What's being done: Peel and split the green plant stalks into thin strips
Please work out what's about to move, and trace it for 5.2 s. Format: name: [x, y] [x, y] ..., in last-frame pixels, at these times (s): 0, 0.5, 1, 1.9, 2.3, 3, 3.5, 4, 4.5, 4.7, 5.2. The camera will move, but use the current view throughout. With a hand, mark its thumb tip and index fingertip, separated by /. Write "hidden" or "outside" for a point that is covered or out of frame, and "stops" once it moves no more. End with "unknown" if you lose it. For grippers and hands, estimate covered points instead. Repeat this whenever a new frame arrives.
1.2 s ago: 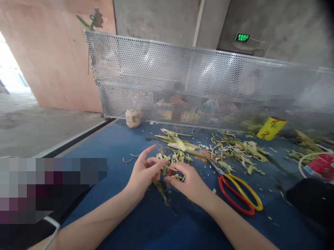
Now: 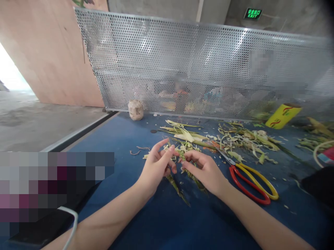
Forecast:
small green stalk piece: [178, 157] [190, 149] [187, 152] [179, 157] [177, 154] [224, 140] hidden hidden hidden hidden hidden
pale green stalk strip: hidden hidden hidden hidden hidden hidden [229, 141] [212, 135] [177, 150] [176, 152] [183, 163]
right hand: [183, 162]/[183, 165] [191, 150]/[190, 154] [191, 154]/[188, 157] [184, 162]/[182, 168] [180, 160]/[178, 165] [222, 143]/[221, 141] [229, 145]/[229, 138] [216, 139]/[216, 130] [179, 154]/[176, 143] [178, 155]/[175, 149] [184, 159]/[183, 169]

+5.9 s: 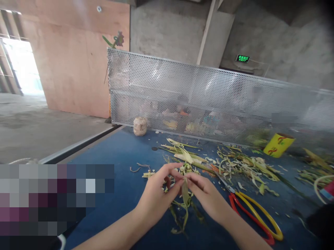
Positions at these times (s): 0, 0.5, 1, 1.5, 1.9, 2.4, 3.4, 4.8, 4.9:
left hand: [179, 181]/[182, 168] [178, 181]/[182, 161] [181, 180]/[175, 155] [184, 181]/[174, 157] [180, 183]/[178, 160] [177, 185]/[185, 161] [184, 184]/[178, 159] [185, 184]/[179, 163] [185, 183]/[179, 163]
right hand: [184, 179]/[180, 190] [183, 182]/[183, 197] [186, 178]/[186, 193] [185, 184]/[186, 197] [187, 186]/[188, 196] [186, 186]/[184, 194] [186, 186]/[187, 196] [184, 185]/[185, 192] [183, 186]/[185, 192]

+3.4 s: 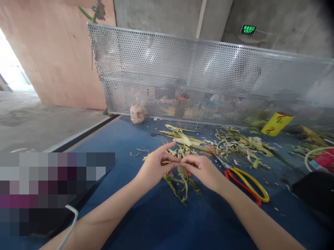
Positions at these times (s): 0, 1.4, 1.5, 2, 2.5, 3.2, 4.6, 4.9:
pale green stalk strip: [182, 174] [183, 173] [183, 173] [180, 174] [182, 175] [183, 174] [181, 168] [181, 166]
left hand: [179, 164]/[175, 142] [181, 163]/[176, 145] [180, 163]/[175, 145] [180, 165]/[174, 145] [181, 166]/[176, 147] stops
right hand: [182, 165]/[183, 173] [180, 165]/[181, 170] stops

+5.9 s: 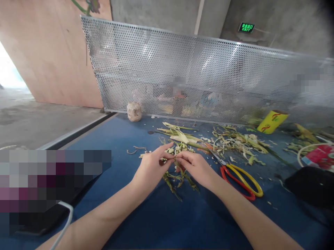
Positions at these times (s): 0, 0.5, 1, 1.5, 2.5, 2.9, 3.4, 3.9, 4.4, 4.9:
right hand: [178, 160]/[175, 167] [177, 158]/[176, 166] [178, 159]/[173, 164] [177, 161]/[175, 166] [178, 162]/[178, 168] [179, 163]/[177, 165] [180, 162]/[178, 165] [179, 166]/[178, 168] [179, 166]/[177, 166] [181, 169]/[179, 170]

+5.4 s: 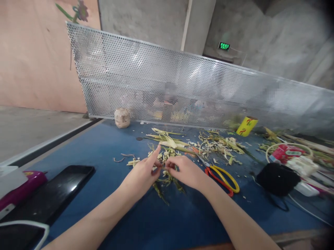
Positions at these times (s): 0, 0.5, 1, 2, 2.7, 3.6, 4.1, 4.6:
red and yellow scissors: [214, 172] [211, 172] [215, 170] [184, 182] [194, 180] [236, 178] [218, 192] [209, 186]
pale green stalk strip: [163, 165] [162, 162] [157, 158] [152, 151] [165, 148] [208, 148] [196, 145] [191, 144]
left hand: [157, 170]/[160, 147] [163, 163]/[158, 146] [157, 157]/[152, 143] [151, 152]/[148, 140] [169, 151]/[165, 139] [209, 148]/[200, 142] [195, 144]/[184, 133] [188, 143]/[182, 143]
right hand: [170, 168]/[167, 170] [223, 182]/[221, 179] [227, 180]/[226, 172] [177, 191]/[187, 181] [189, 187]/[196, 181] [231, 176]/[236, 189] [213, 182]/[213, 204] [202, 187]/[207, 195]

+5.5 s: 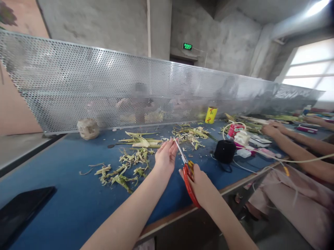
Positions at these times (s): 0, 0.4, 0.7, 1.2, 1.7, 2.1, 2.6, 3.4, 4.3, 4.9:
red and yellow scissors: [188, 172] [194, 172] [197, 171] [190, 162] [183, 164] [186, 166] stops
pale green stalk strip: [174, 140] [179, 139] [180, 139] [173, 145] [152, 147] hidden hidden hidden hidden hidden
short green stalk piece: hidden hidden hidden hidden hidden hidden hidden [125, 173] [123, 161] [125, 158]
left hand: [172, 141]/[171, 140] [178, 140]/[176, 140] [179, 141]/[176, 141] [172, 146]/[165, 143] [153, 149]/[150, 140] [123, 155]/[120, 147] [114, 158]/[109, 151] [117, 158]/[110, 149] [119, 158]/[114, 147] [122, 160]/[113, 146]
right hand: [181, 171]/[189, 175] [188, 170]/[195, 176] [189, 170]/[198, 177] [186, 162]/[196, 167] [182, 167]/[192, 162] [154, 159]/[158, 161] [131, 165]/[133, 167] [128, 179]/[122, 173] [123, 167]/[122, 154] [122, 163]/[128, 151]

